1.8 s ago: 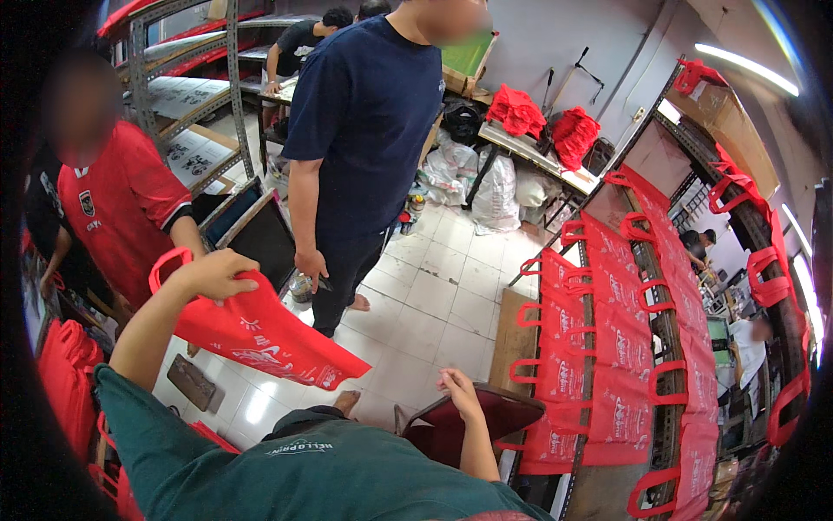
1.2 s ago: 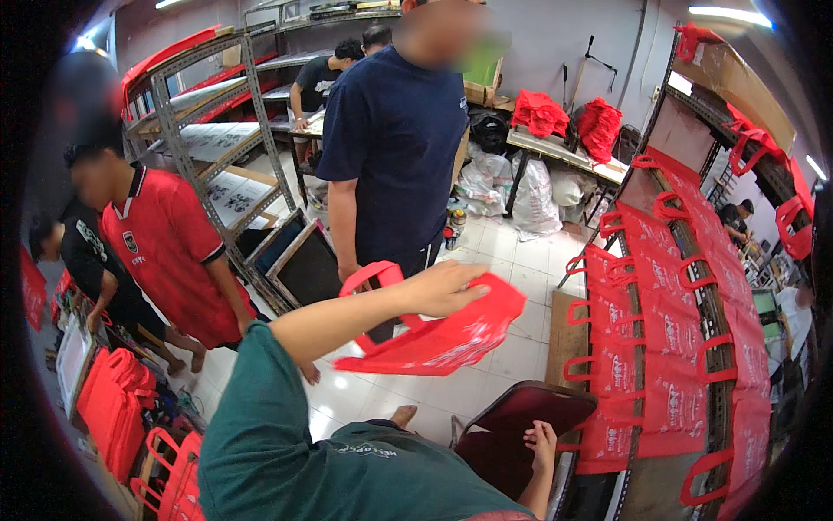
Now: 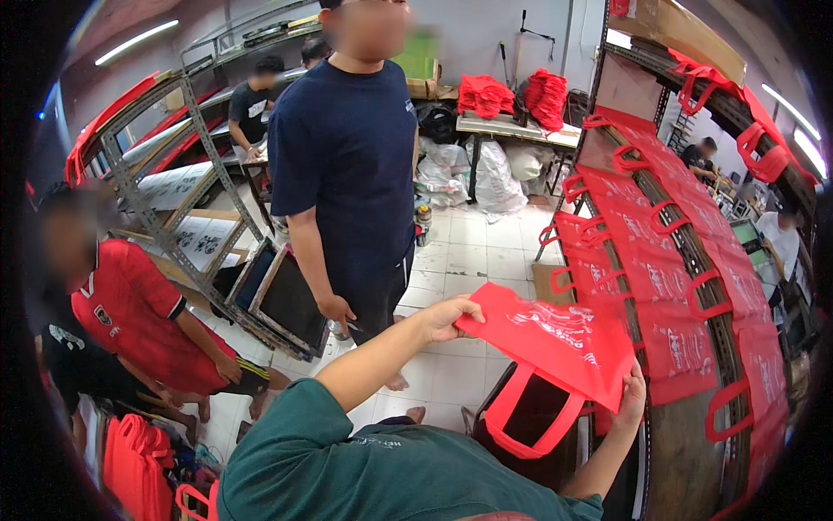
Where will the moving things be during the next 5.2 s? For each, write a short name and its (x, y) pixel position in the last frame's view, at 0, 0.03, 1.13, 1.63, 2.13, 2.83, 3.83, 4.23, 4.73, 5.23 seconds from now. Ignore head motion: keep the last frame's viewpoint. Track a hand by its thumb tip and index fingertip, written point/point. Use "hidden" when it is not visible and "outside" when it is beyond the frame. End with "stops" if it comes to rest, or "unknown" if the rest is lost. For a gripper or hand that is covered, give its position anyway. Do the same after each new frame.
red printed tote bag: (553, 341) (557, 339) (601, 433) (674, 442) (670, 423) (684, 430) stops
red printed tote bag: hidden hidden hidden hidden hidden hidden (191, 462) (232, 432) (266, 487) outside
left hand: (482, 316)/(495, 307) (483, 317)/(496, 308) (570, 383)/(606, 380) (649, 398)/(667, 382) (647, 397)/(650, 393) (548, 406)/(555, 396) (459, 483)/(469, 492) (445, 476)/(448, 488) (412, 481)/(402, 498) outside
right hand: (627, 378)/(626, 349) (627, 381)/(627, 352) (556, 518)/(583, 516) (640, 505)/(654, 505) (648, 497)/(661, 498) (542, 490)/(549, 494) (234, 446)/(225, 433) (178, 379)/(194, 401) (168, 459)/(174, 473) outside

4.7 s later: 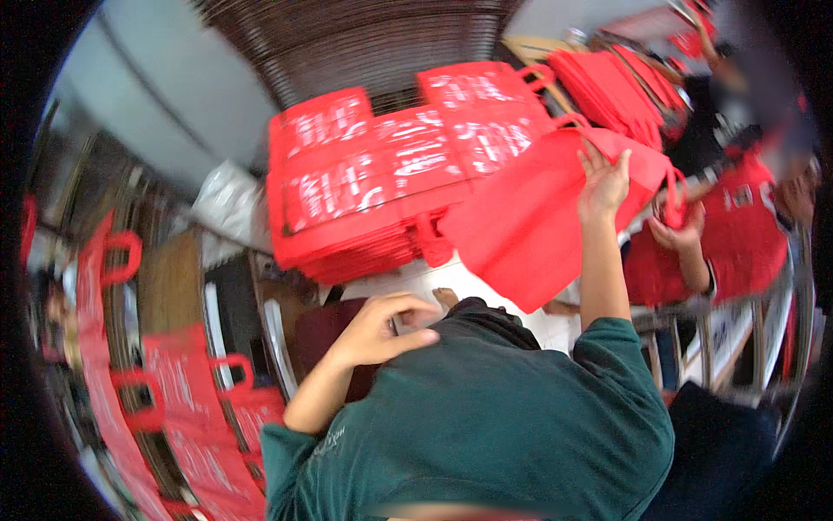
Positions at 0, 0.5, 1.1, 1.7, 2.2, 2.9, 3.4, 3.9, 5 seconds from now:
red printed tote bag: (544, 215) (322, 168) (259, 323) (222, 287) (168, 292) (176, 298) (167, 296) stops
left hand: (430, 331)/(430, 304) (299, 166)/(309, 157) (219, 348)/(190, 335) (227, 339)/(197, 334) (181, 341)/(169, 350) (200, 343)/(194, 346) (246, 325)/(232, 333) (379, 378)/(371, 388) (397, 348)/(385, 353)
right hand: (629, 153)/(611, 143) (345, 181)/(317, 166) (321, 249)/(308, 261) (277, 210)/(254, 211) (196, 231)/(180, 229) (192, 241)/(182, 240) (199, 259)/(191, 250) (289, 326)/(277, 326) (398, 214)/(384, 199)

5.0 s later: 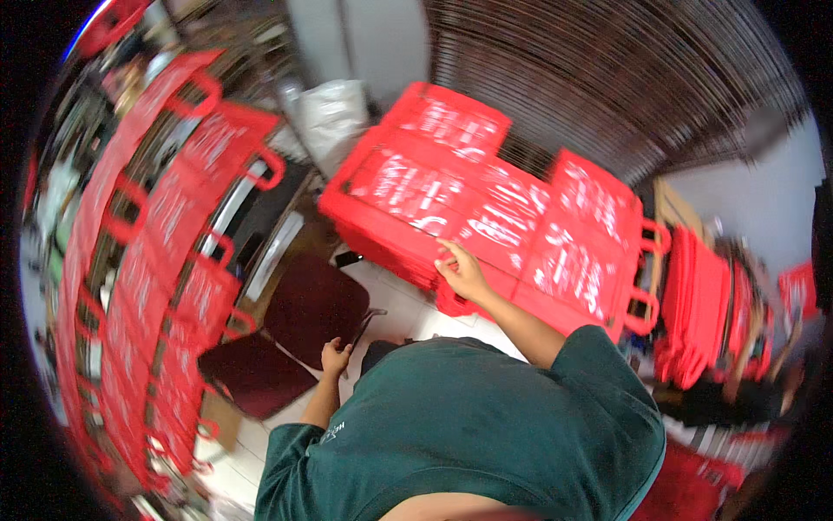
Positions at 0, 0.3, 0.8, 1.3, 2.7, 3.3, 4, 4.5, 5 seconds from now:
red printed tote bag: hidden hidden hidden (688, 348) (635, 348) (583, 271) (453, 157) (377, 138) (402, 184)
left hand: (352, 346)/(340, 339) (379, 302)/(374, 291) (392, 292)/(391, 278) (373, 292)/(373, 278) (465, 376)/(510, 357) (611, 234)/(629, 223) (349, 117)/(390, 65) (271, 100)/(286, 60) (305, 151)/(325, 123)
right hand: (439, 265)/(441, 242) (524, 282)/(534, 267) (636, 377)/(636, 375) (655, 422)/(650, 429) (716, 406)/(723, 396) (527, 288)/(553, 271) (501, 261)/(471, 242) (430, 217)/(429, 192) (493, 225)/(489, 199)

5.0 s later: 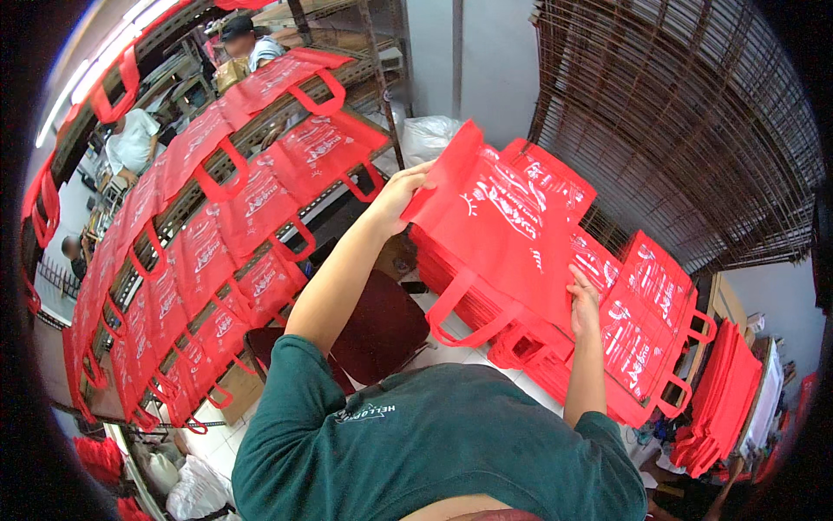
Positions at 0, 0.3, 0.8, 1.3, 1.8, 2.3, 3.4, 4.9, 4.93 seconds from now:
red printed tote bag: (497, 234) (499, 241) (450, 191) (421, 182) (517, 200) (639, 296) (538, 173) (572, 251) (576, 258)
left hand: (434, 185)/(453, 164) (454, 182)/(476, 163) (439, 112)/(460, 113) (312, 74)/(327, 63) (497, 360)/(544, 342) (539, 297)/(548, 311) (481, 165)/(471, 154) (502, 268)/(508, 276) (508, 273)/(511, 280)
right hand: (569, 288)/(569, 264) (552, 303)/(557, 280) (565, 240)/(560, 229) (551, 228)/(548, 205) (614, 202)/(617, 172) (693, 263)/(701, 236) (586, 220)/(592, 212) (600, 322)/(607, 310) (597, 329)/(605, 318)

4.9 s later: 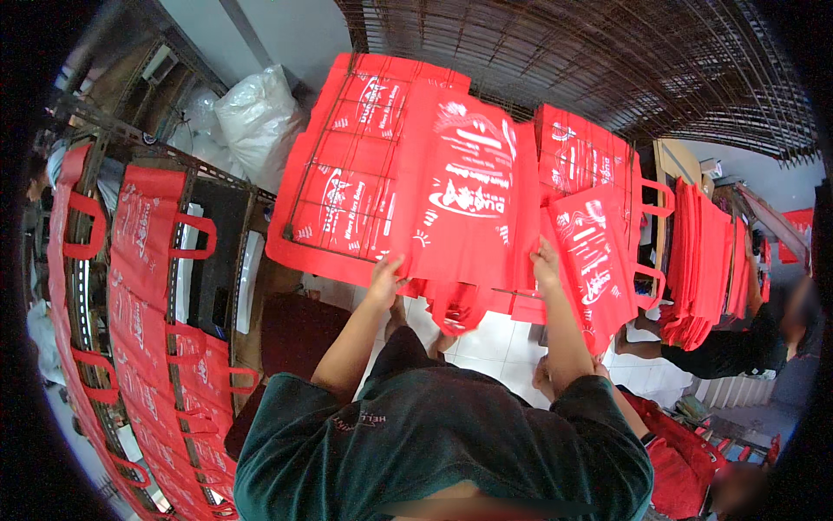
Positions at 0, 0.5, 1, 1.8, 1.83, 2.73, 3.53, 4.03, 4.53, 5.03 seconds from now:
red printed tote bag: (469, 186) (477, 203) (481, 206) (480, 220) stops
red printed tote bag: (594, 264) (594, 264) (594, 264) (594, 264) (594, 264) (626, 331) (667, 344) (667, 350) (664, 313) (631, 237)
left hand: (391, 254)/(400, 252) (407, 261)/(398, 249) (408, 262)/(399, 240) (412, 289)/(399, 264) (413, 292)/(401, 268) (455, 262)/(452, 276) (463, 281)/(463, 282) (460, 285)/(460, 286) (470, 261)/(465, 256) (519, 272)/(521, 229)
right hand: (531, 255)/(535, 235) (537, 272)/(545, 253) (537, 273)/(548, 255) (603, 350)/(597, 348) (615, 356)/(607, 354) (706, 343)/(707, 333) (752, 359)/(755, 346) (754, 376)/(758, 348) (749, 317)/(756, 270) (796, 303)/(806, 236)

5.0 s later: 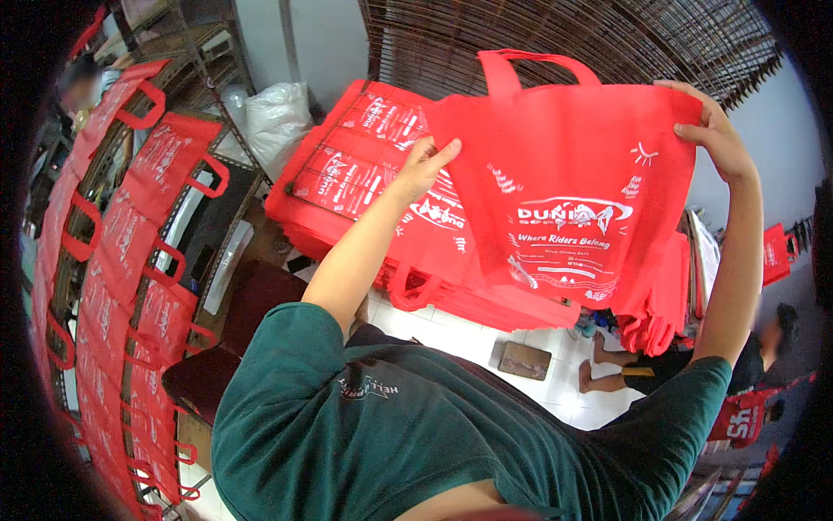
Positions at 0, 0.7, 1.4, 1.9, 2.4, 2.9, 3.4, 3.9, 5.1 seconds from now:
red printed tote bag: (566, 195) (414, 149) (386, 78) (394, 124) stops
left hand: (458, 145)/(464, 137) (390, 11)/(387, 7) (320, 33)/(325, 35) (329, 144)/(321, 140) (325, 147)/(315, 141) (327, 141)/(314, 135) (316, 144)/(303, 141) (295, 182)/(273, 172) (274, 376)/(245, 386)
right hand: (681, 135)/(657, 88) (506, 243)/(450, 248) (464, 77)/(463, 71) (435, 170)/(447, 165) (431, 179)/(435, 179) (431, 178)/(434, 178) (431, 172)/(437, 171) (594, 317)/(593, 321) (475, 272)/(467, 264)

